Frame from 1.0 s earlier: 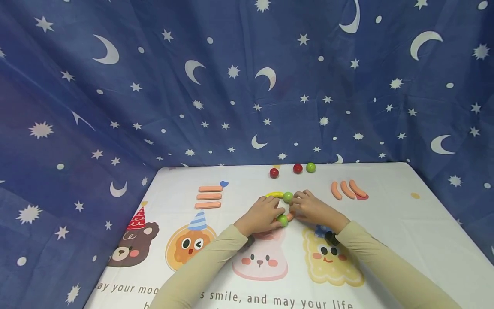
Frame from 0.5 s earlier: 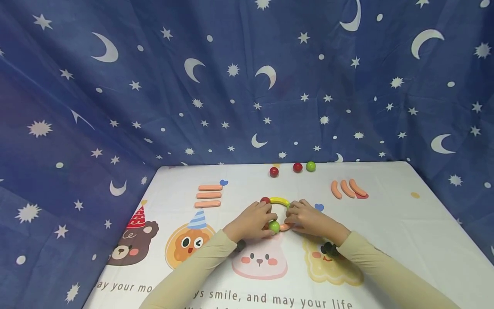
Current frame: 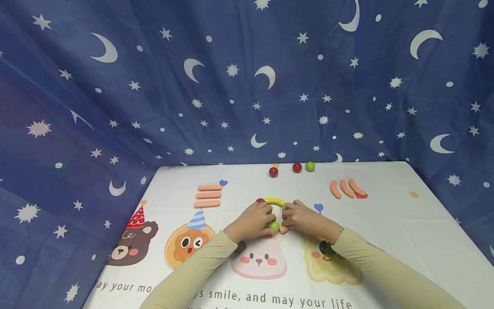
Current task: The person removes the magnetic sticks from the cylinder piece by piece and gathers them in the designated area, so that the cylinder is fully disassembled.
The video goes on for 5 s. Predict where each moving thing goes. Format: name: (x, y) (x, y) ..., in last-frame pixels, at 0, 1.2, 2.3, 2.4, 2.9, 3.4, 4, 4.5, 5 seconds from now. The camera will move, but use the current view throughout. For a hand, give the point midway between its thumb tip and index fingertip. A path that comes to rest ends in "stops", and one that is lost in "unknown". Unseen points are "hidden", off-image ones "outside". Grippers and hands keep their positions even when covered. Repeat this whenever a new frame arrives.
pink curved magnetic stick: (284, 229) (293, 228) (354, 186) (357, 183) (366, 185) (362, 186) stops
left hand: (274, 228) (273, 228) (273, 229) (273, 229) (272, 229) (272, 229) (272, 228) (263, 222) (259, 216)
right hand: (283, 228) (299, 226) (361, 192) (365, 190) (371, 191) (367, 194) (364, 192) (335, 199) (285, 220)

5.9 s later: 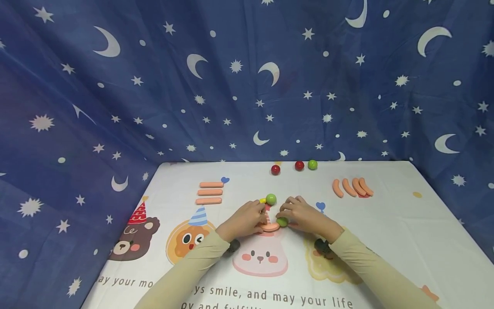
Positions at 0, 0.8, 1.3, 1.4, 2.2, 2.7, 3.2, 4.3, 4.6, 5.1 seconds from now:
yellow curved magnetic stick: (262, 201) (263, 201) (264, 202) (264, 202) (264, 201) (263, 201) (262, 201) (255, 211) (256, 211) hidden
pink curved magnetic stick: (270, 227) (271, 228) (272, 228) (272, 228) (271, 229) (271, 228) (269, 227) (273, 225) (276, 221) (277, 218)
green magnetic ball: (283, 221) (284, 223) (284, 222) (285, 222) (286, 199) (289, 166) stops
green magnetic ball: (271, 199) (272, 199) (272, 199) (273, 199) (272, 199) (273, 199) (272, 199) (259, 198) (257, 198) (255, 198)
right hand: (281, 222) (281, 223) (282, 222) (282, 222) (286, 198) (286, 192) (282, 208) (277, 221) (278, 216) (279, 213)

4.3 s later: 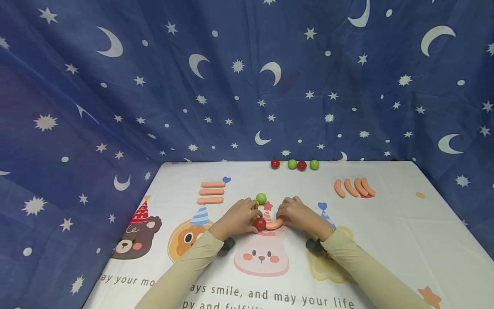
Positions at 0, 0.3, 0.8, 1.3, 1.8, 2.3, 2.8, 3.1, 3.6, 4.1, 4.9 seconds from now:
pink curved magnetic stick: (275, 225) (277, 220) (278, 218) (280, 224) (279, 224) (279, 225) (287, 215) (303, 208) (342, 201) (359, 206) (361, 208)
right hand: (279, 221) (280, 215) (281, 213) (284, 221) (284, 222) (284, 223) (295, 218) (310, 213) (348, 207) (366, 211) (342, 204)

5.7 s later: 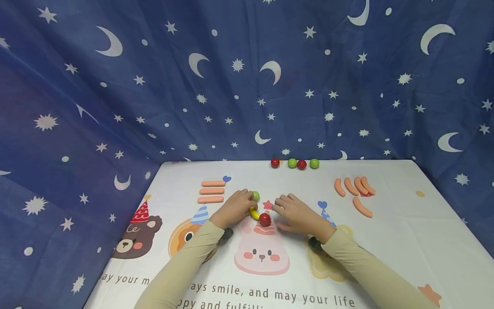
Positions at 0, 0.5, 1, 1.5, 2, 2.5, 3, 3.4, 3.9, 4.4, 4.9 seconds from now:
yellow curved magnetic stick: (254, 213) (259, 221) (264, 224) (265, 225) (266, 226) (266, 226) (267, 226) (262, 225) stops
green magnetic ball: (255, 196) hidden hidden hidden hidden hidden hidden (252, 214) stops
red magnetic ball: (265, 220) (268, 220) (273, 221) (274, 223) (279, 218) (272, 202) (250, 169) stops
left hand: (254, 211) (256, 220) (259, 223) (260, 225) (260, 225) (260, 226) (260, 225) (253, 215) stops
right hand: (274, 217) (269, 221) (274, 220) (275, 221) (281, 216) (275, 200) (276, 200) (270, 218) (270, 227) stops

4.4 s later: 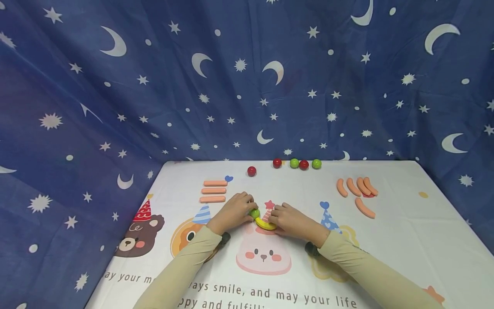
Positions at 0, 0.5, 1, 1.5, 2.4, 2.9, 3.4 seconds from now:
yellow curved magnetic stick: (264, 224) (264, 223) (265, 223) (269, 226) (331, 196) (372, 198) (375, 204)
right hand: (271, 228) (271, 224) (271, 224) (275, 226) (338, 202) (378, 206) (381, 212)

